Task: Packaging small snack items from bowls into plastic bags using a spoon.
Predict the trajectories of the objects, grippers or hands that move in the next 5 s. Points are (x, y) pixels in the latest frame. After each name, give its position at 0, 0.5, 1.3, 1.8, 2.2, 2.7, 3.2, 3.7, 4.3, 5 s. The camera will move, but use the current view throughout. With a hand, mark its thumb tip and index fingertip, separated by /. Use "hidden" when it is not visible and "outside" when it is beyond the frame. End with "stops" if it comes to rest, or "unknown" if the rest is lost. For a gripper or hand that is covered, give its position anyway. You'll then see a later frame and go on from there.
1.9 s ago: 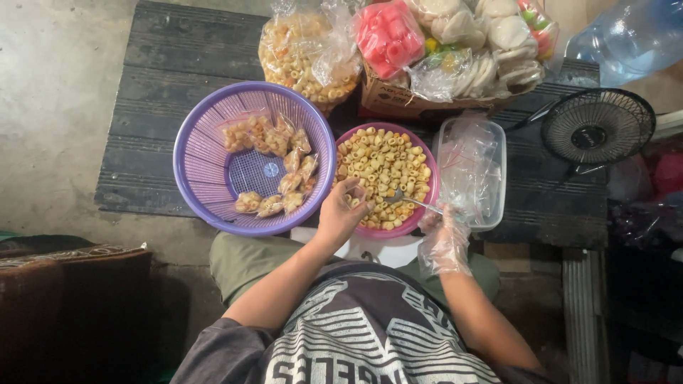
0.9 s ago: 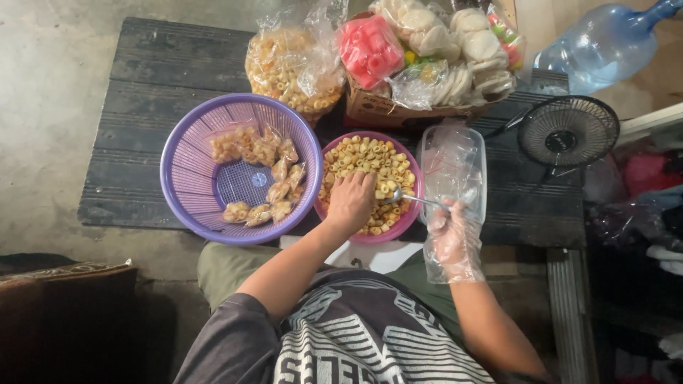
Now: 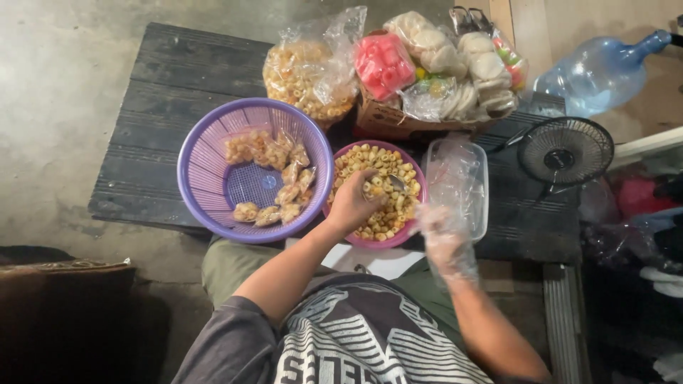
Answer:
metal spoon: (409, 196) (378, 215) (372, 197) stops
small clear plastic snack bag: (372, 192) (362, 189) (376, 219) (374, 219) (376, 217) (380, 218) (383, 216) (383, 216) (385, 217) (379, 223)
left hand: (387, 199)/(375, 170) (375, 186)/(373, 167) (383, 223)/(379, 214) (383, 214)/(377, 216) (386, 222)/(379, 217) (385, 233)/(386, 209) (388, 236)/(381, 213) (387, 236)/(389, 216) (389, 219)/(386, 202) (382, 225)/(380, 218)
right hand: (426, 208)/(429, 211) (373, 249)/(375, 234) (389, 212)/(388, 216) (379, 213)/(378, 222) (384, 212)/(383, 218) (388, 211)/(388, 207) (387, 202)/(391, 200) (388, 207)/(391, 201) (390, 203)/(393, 209) (383, 213)/(386, 213)

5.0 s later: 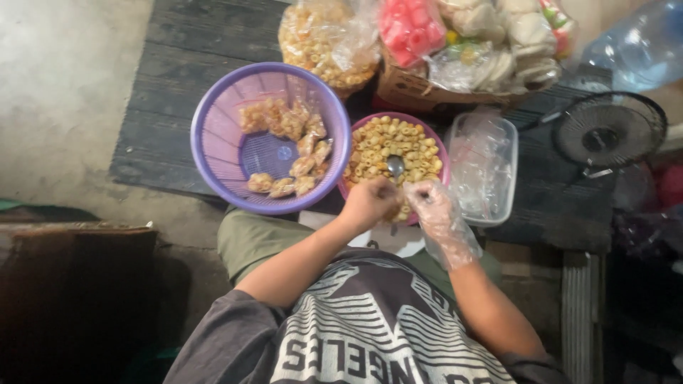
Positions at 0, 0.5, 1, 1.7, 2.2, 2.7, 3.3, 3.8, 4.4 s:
small clear plastic snack bag: (398, 202) (285, 119) (264, 123) (291, 127) (286, 135) (289, 137) (289, 134) (277, 126) (294, 127)
left hand: (400, 203)/(399, 196) (285, 127)/(280, 123) (267, 134)/(251, 125) (290, 143)/(291, 143) (281, 138)/(283, 133) (285, 145)/(286, 145) (285, 146)/(287, 142) (283, 141)/(285, 135) (295, 141)/(290, 145)
right hand: (403, 192)/(406, 191) (448, 199)/(439, 200) (448, 210)/(441, 210) (444, 211)/(435, 210) (447, 212)/(440, 210) (449, 211)/(442, 210) (454, 210)/(447, 209) (455, 208)/(448, 209) (455, 205)/(449, 205)

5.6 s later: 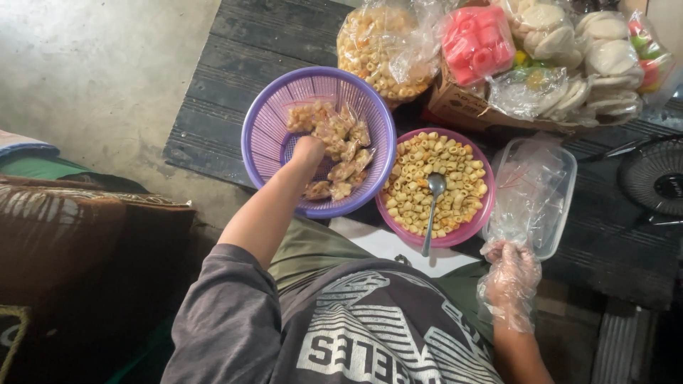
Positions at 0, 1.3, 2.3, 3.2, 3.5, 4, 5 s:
small clear plastic snack bag: hidden hidden (536, 216) (530, 236) (534, 235) (491, 235) (449, 232)
left hand: (322, 149)/(320, 154) (390, 206)/(398, 190) (428, 230)/(431, 218) (426, 237)/(431, 228) (440, 231)/(449, 221) (485, 247)/(487, 222) (438, 236)/(438, 229)
right hand: (503, 242)/(498, 241) (519, 218)/(532, 203) (547, 216)/(547, 216) (541, 234)/(543, 231) (544, 242)/(548, 233) (504, 234)/(512, 232) (457, 226)/(462, 221)

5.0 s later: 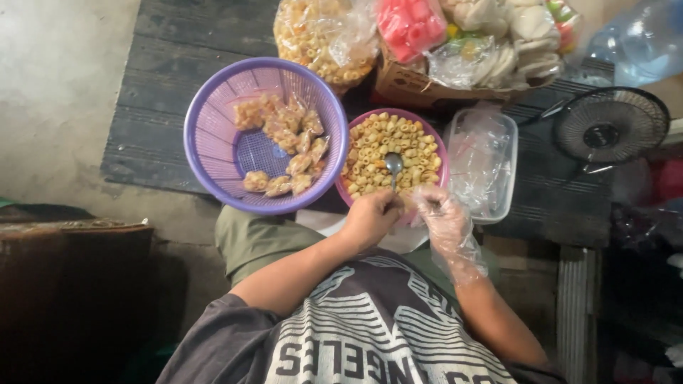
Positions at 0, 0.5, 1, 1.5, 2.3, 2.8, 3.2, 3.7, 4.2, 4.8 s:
metal spoon: (394, 181) (394, 181) (394, 181) (394, 181) (405, 178) (411, 183) (396, 174) (406, 176) (431, 187) (429, 179)
small clear plastic snack bag: (409, 206) (409, 212) (410, 210) (379, 205) (355, 207) (351, 204) (348, 206) (349, 201) (365, 191) (361, 196)
left hand: (399, 212)/(399, 206) (412, 232)/(410, 208) (414, 233)/(415, 213) (393, 217)/(382, 201) (373, 217)/(363, 201) (367, 214)/(358, 198) (363, 215)/(353, 200) (362, 210)/(352, 195) (372, 196)/(364, 183) (371, 206)/(361, 191)
right hand: (414, 199)/(419, 193) (403, 222)/(405, 218) (414, 208)/(420, 191) (408, 211)/(407, 204) (410, 201)/(406, 189) (428, 197)/(423, 192) (408, 178)/(404, 179) (439, 177)/(427, 176) (456, 187)/(448, 191) (452, 179)/(445, 185)

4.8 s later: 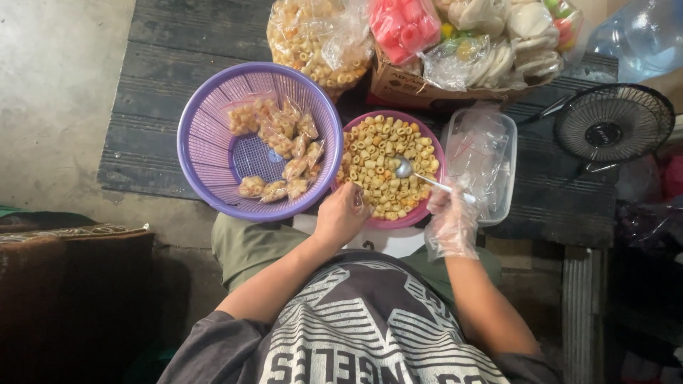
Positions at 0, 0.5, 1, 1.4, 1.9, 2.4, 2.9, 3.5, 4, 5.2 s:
metal spoon: (428, 180) (436, 184) (420, 179) (411, 181) (413, 189) (429, 193) (429, 192) (451, 178) (417, 186) (432, 189)
small clear plastic snack bag: (359, 198) (363, 197) (360, 200) (360, 202) (360, 200) (369, 191) (386, 202) (366, 195) (354, 197) (390, 204)
left hand: (368, 209)/(358, 194) (373, 207)/(362, 192) (370, 210)/(361, 195) (370, 210)/(360, 196) (370, 210)/(359, 194) (380, 202)/(366, 187) (397, 212)/(384, 189) (388, 203)/(374, 181) (371, 203)/(359, 186) (396, 213)/(385, 192)
right hand: (451, 180)/(445, 186) (448, 193)/(447, 193) (434, 180)/(432, 182) (427, 188)/(422, 187) (430, 182)/(432, 189) (480, 186)/(468, 192) (456, 176)/(457, 180) (468, 175)/(461, 178) (429, 179)/(424, 188) (450, 171)/(459, 171)

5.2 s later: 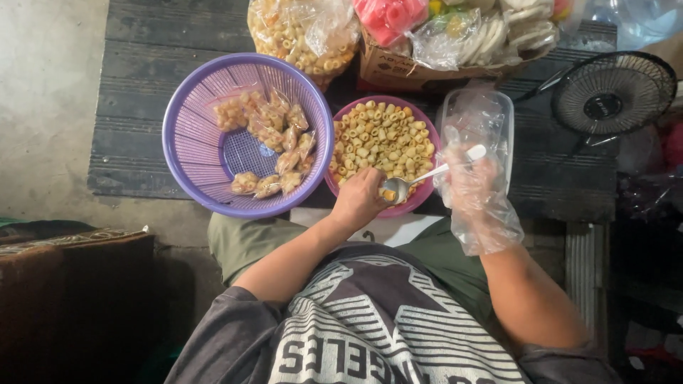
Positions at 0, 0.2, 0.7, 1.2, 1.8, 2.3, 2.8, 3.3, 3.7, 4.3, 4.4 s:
metal spoon: (426, 176) (431, 173) (430, 179) (420, 193) (413, 153) (412, 166) (417, 169) (407, 170) (405, 178) (429, 179) (430, 181)
small clear plastic snack bag: (385, 193) (387, 190) (382, 187) (378, 189) (363, 188) (357, 190) (354, 193) (353, 192) (352, 192) (368, 180) (374, 180)
left hand: (392, 201)/(380, 180) (395, 203)/(383, 179) (399, 200)/(383, 172) (396, 203)/(380, 177) (380, 195)/(372, 173) (377, 195)/(366, 175) (371, 197)/(361, 179) (368, 196)/(358, 179) (367, 195)/(357, 179) (377, 189)/(363, 171) (385, 190)/(366, 171)
right hand: (443, 156)/(452, 156) (452, 151)/(455, 156) (459, 165)/(459, 174) (445, 185)/(442, 202) (430, 156)/(429, 158) (441, 164)/(435, 169) (437, 170)/(433, 169) (427, 163)/(421, 172) (421, 170)/(419, 179) (472, 172)/(463, 176) (475, 174)/(466, 178)

